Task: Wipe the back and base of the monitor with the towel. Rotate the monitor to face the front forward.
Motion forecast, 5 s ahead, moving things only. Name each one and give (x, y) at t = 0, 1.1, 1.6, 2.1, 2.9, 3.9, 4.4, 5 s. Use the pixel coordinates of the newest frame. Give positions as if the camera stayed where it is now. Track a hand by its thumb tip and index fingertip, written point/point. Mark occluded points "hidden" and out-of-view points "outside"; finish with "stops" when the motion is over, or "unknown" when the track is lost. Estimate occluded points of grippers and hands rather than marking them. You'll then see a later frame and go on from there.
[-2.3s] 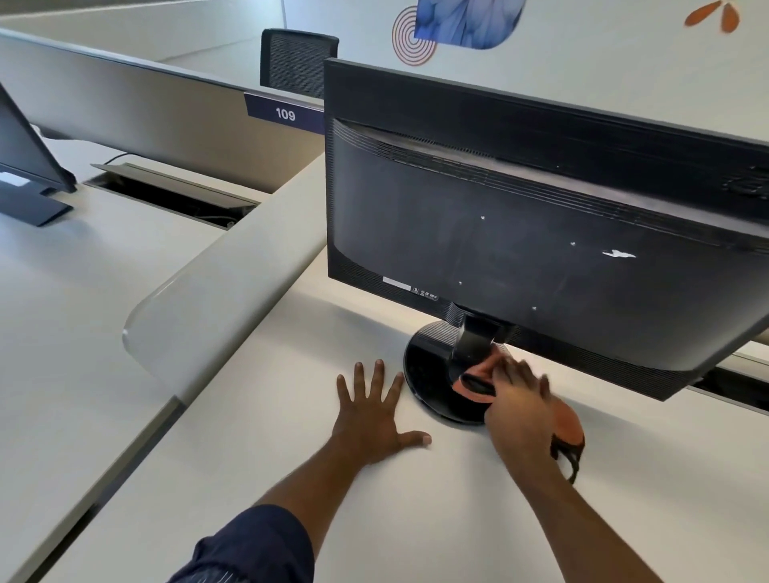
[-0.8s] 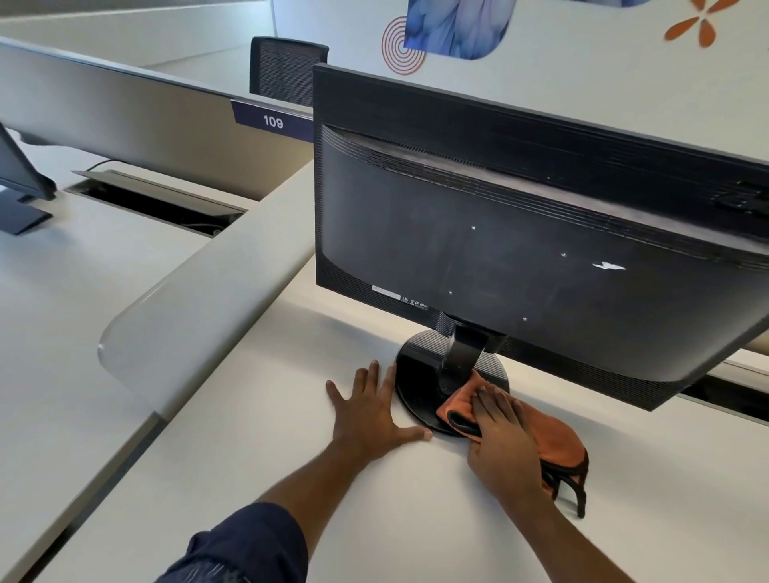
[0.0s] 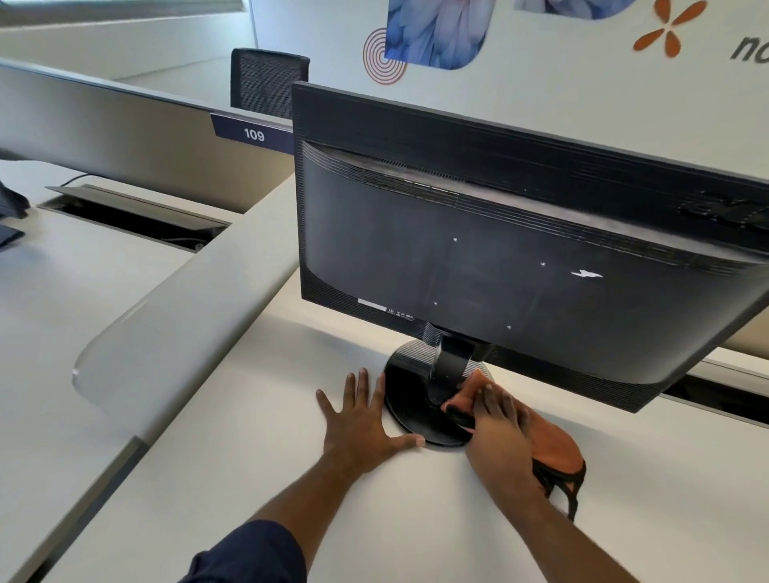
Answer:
orange towel with black trim: (537, 434) (484, 447) (513, 448) (436, 495) hidden (623, 562) outside hidden
left hand: (422, 434)/(379, 371) (415, 431)/(377, 375) (421, 436)/(376, 373) (423, 438)/(376, 374) (541, 423)/(513, 447) (492, 532)/(499, 526) (480, 256)/(473, 215) (445, 124)/(427, 111)
right hand: (480, 429)/(481, 380) (409, 450)/(411, 405) (450, 459)/(437, 411) (471, 456)/(463, 409) (522, 460)/(513, 441) outside/(620, 559) (637, 417)/(617, 410) (614, 125)/(608, 125)

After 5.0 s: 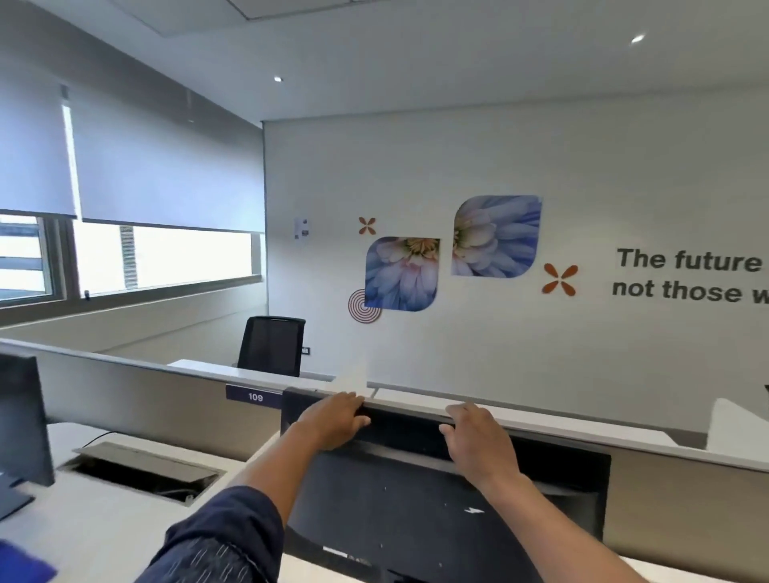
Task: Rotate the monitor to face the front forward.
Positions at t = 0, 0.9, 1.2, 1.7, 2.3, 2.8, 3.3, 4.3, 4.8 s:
black Acer monitor with round base: (427, 499) (419, 508) (403, 508) (389, 516) (371, 541) (366, 551) (380, 557) (423, 568) (439, 573)
left hand: (367, 412)/(359, 401) (348, 418)/(347, 410) (333, 424)/(335, 419) (335, 446)/(328, 435) (344, 473)/(326, 463) (324, 477)/(328, 472) (342, 419)/(355, 394) (370, 442)/(387, 428) (378, 445)/(380, 424)
right hand: (444, 418)/(447, 413) (441, 417)/(444, 433) (433, 416)/(434, 425) (395, 412)/(418, 438) (353, 425)/(384, 425) (359, 431)/(375, 428) (362, 443)/(372, 439) (388, 470)/(397, 464) (400, 474)/(408, 468)

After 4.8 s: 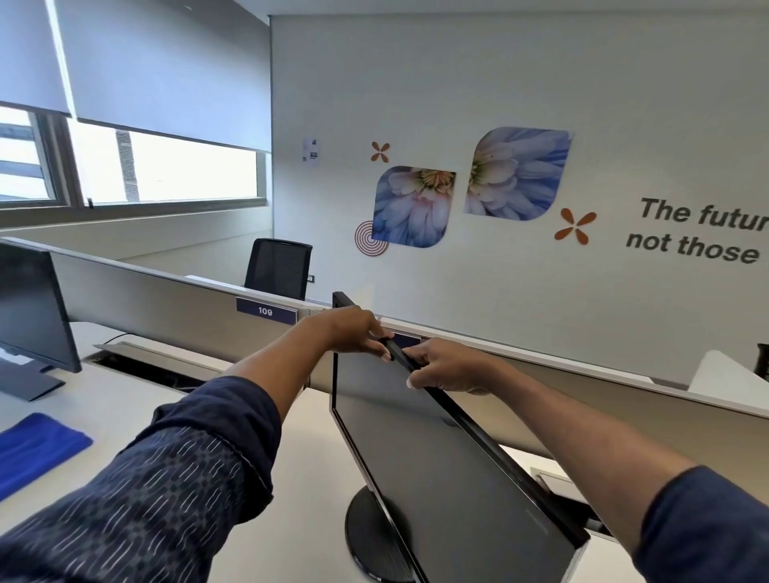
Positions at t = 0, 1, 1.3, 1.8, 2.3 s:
black Acer monitor with round base: (433, 469) (441, 460) (443, 457) (447, 447) (450, 438)
left hand: (388, 357)/(390, 340) (399, 357)/(381, 339) (408, 358)/(380, 340) (422, 356)/(381, 347) (436, 349)/(397, 339)
right hand: (410, 382)/(417, 378) (436, 379)/(436, 380) (448, 378)/(433, 364) (464, 367)/(442, 350) (481, 360)/(459, 347)

